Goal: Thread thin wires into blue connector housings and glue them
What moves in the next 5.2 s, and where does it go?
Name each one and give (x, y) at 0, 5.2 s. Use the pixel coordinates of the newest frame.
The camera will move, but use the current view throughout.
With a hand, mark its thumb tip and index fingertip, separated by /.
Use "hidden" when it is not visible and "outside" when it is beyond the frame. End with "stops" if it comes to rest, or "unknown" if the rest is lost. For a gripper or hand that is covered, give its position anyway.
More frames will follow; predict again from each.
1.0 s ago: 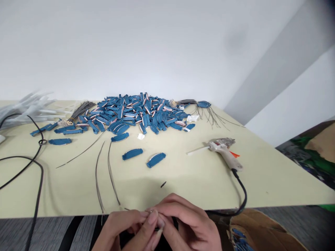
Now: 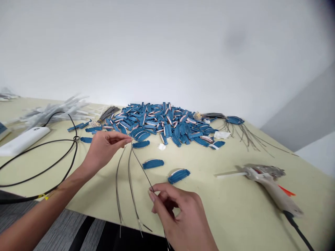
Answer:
thin dark wire: (144, 172) (144, 185)

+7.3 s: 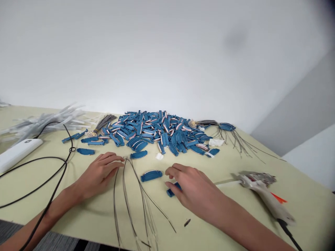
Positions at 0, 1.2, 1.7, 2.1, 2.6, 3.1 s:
blue connector housing: (139, 154) (139, 154) (139, 154) (145, 148) (147, 147) (175, 155)
thin gray wire: (149, 197) hidden (134, 180) (134, 180) (135, 179) (150, 178)
left hand: (118, 167)/(127, 168) (127, 149)/(131, 152) (146, 143)/(149, 145) (143, 143)/(144, 140) (134, 143)/(132, 145) (166, 157)/(165, 151)
right hand: (171, 182)/(169, 183) (158, 164)/(160, 171) (156, 166)/(157, 167) (144, 150)/(146, 149) (150, 148)/(156, 151) (174, 148)/(169, 147)

